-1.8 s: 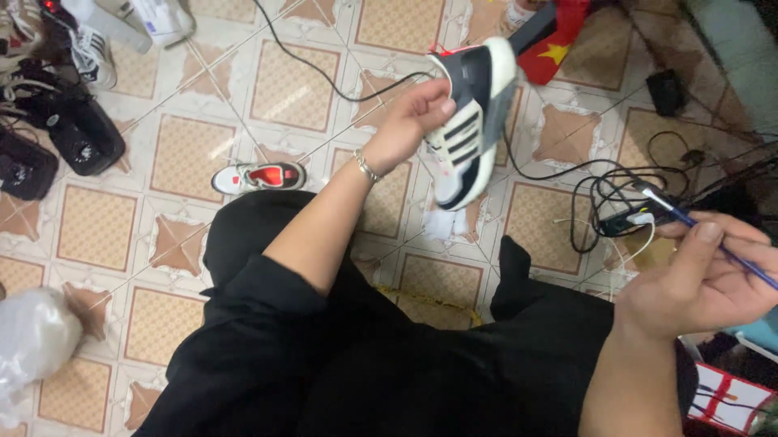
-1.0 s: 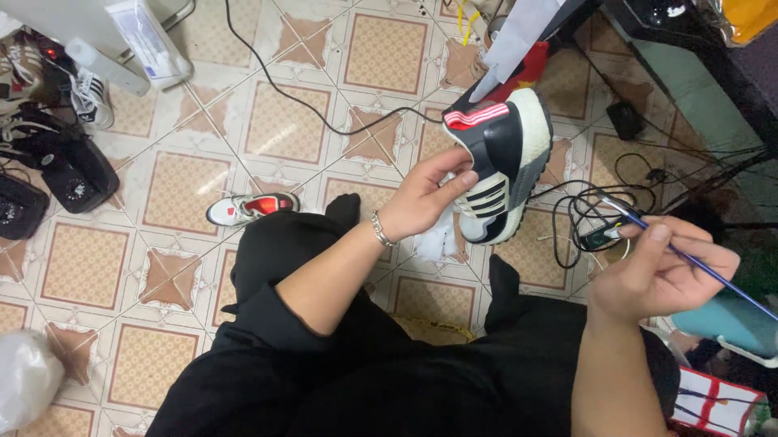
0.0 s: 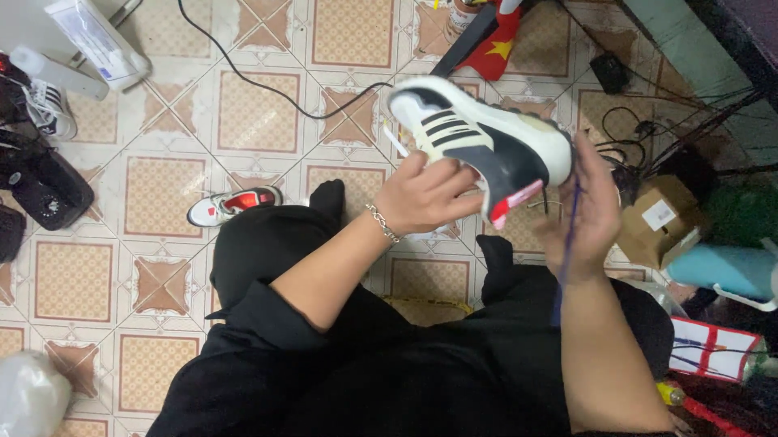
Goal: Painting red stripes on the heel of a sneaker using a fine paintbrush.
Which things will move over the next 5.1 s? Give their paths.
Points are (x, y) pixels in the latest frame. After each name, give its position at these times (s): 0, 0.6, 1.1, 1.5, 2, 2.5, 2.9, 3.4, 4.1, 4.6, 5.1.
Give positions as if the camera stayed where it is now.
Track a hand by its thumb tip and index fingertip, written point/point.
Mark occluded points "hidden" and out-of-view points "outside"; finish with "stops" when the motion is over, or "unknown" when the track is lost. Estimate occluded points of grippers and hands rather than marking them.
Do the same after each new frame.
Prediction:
black and white sneaker with red heel stripes: (484, 146) (482, 119) (465, 120) (463, 123) (481, 128) (516, 120) (465, 125) (442, 115) (471, 111) (482, 118) (481, 89)
fine blue paintbrush: (568, 237) (542, 208) (513, 212) (511, 207) (536, 201) (568, 195) hidden hidden (546, 213) (509, 213) (488, 205)
left hand: (480, 189)/(482, 185) (479, 174)/(472, 173) (459, 189)/(484, 187) (470, 179)/(479, 186) (440, 177)/(493, 171) (433, 167)/(436, 165) (472, 147)/(482, 139) (485, 143)/(482, 129) (487, 146)/(496, 145) (471, 167)/(476, 170) (451, 139)/(466, 116)
right hand: (522, 215)/(575, 140) (467, 194)/(563, 147) (461, 193)/(541, 141) (463, 195)/(540, 144) (498, 186)/(563, 144) (539, 176)/(605, 141) (499, 171)/(541, 149) (485, 172)/(513, 151) (504, 175)/(519, 156) (469, 186)/(529, 157) (452, 184)/(537, 143)

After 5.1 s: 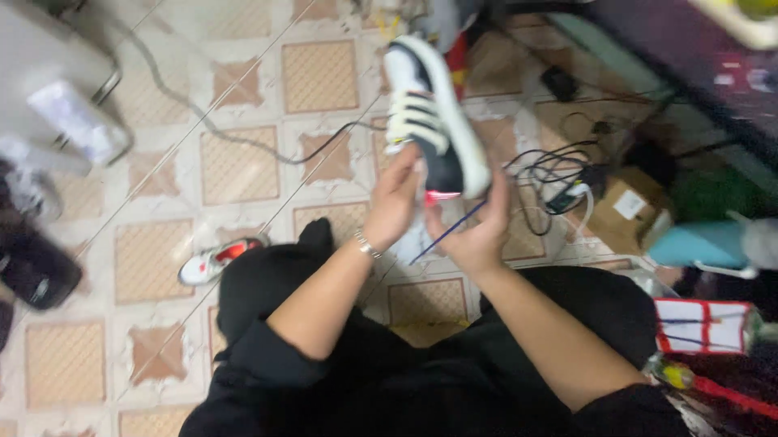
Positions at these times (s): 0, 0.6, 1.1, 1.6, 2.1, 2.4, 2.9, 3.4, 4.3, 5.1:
black and white sneaker with red heel stripes: (435, 121) (428, 174) (437, 189) (438, 189) (448, 159) (441, 163) (440, 165) (441, 173) (442, 191) (441, 193)
fine blue paintbrush: (459, 223) outside outside outside (617, 193) (571, 215) (550, 220) (544, 224) (535, 228) (530, 229)
left hand: (417, 168)/(427, 146) (401, 188)/(420, 170) (410, 195)/(431, 192) (411, 197)/(431, 190) (421, 173)/(436, 173) (423, 174)/(434, 179) (425, 173)/(426, 192) (425, 176)/(427, 194) (431, 184)/(415, 207) (435, 189)/(415, 210)
right hand: (424, 208)/(492, 161) outside outside outside (590, 179)/(620, 181) (512, 205)/(542, 205) (496, 208)/(522, 209) (495, 214)/(522, 215) (481, 221)/(508, 219) (479, 225)/(504, 223)

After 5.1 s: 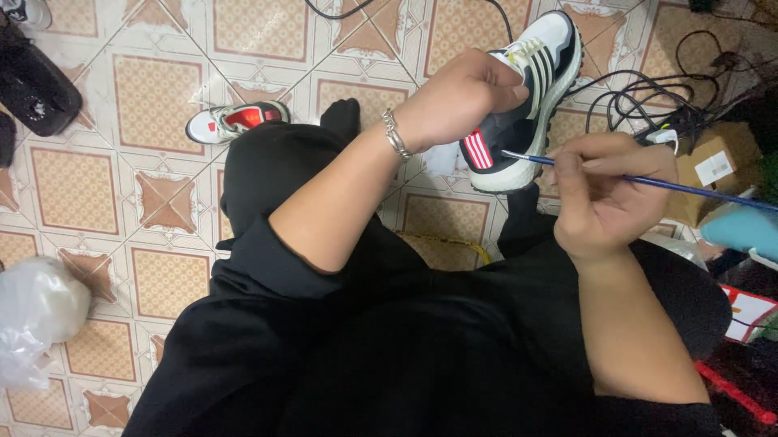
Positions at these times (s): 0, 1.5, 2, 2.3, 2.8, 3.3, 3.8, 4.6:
black and white sneaker with red heel stripes: (525, 103) (527, 106) (526, 104) (527, 101) (527, 99) (528, 97) (525, 92) (520, 86)
fine blue paintbrush: (638, 180) (642, 175) (643, 176) (649, 177) (652, 173) (654, 177) (660, 178) (662, 183)
right hand: (566, 157)/(606, 163) (569, 150)/(610, 157) (573, 151)/(614, 158) (582, 149)/(624, 156) (585, 143)/(624, 154) (583, 147)/(622, 156) (578, 147)/(617, 155) (574, 145)/(608, 156)

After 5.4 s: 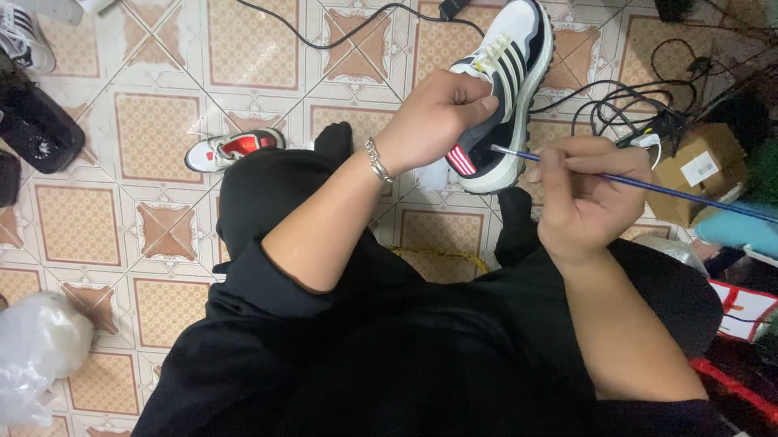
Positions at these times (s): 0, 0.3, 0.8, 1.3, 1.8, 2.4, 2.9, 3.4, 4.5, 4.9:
black and white sneaker with red heel stripes: (503, 97) (507, 94) (510, 92) (509, 92) (511, 94) (510, 92) (509, 90) (504, 92) (485, 105) (485, 107)
fine blue paintbrush: (632, 182) (639, 177) (645, 174) (646, 179) (644, 175) (648, 175) (636, 178) (648, 179) (618, 204) (627, 204)
left hand: (490, 104)/(466, 131) (490, 104)/(468, 131) (490, 104)/(467, 129) (489, 105)/(465, 129) (490, 106)/(467, 128) (489, 101)/(468, 126) (487, 100)/(476, 126) (484, 100)/(472, 126) (470, 89)/(467, 119) (470, 91)/(470, 119)
right hand: (552, 154)/(589, 162) (563, 148)/(599, 159) (568, 142)/(601, 153) (566, 147)/(600, 156) (567, 143)/(599, 154) (572, 146)/(606, 155) (561, 150)/(597, 158) (562, 153)/(599, 160) (536, 161)/(568, 172) (540, 162)/(568, 174)

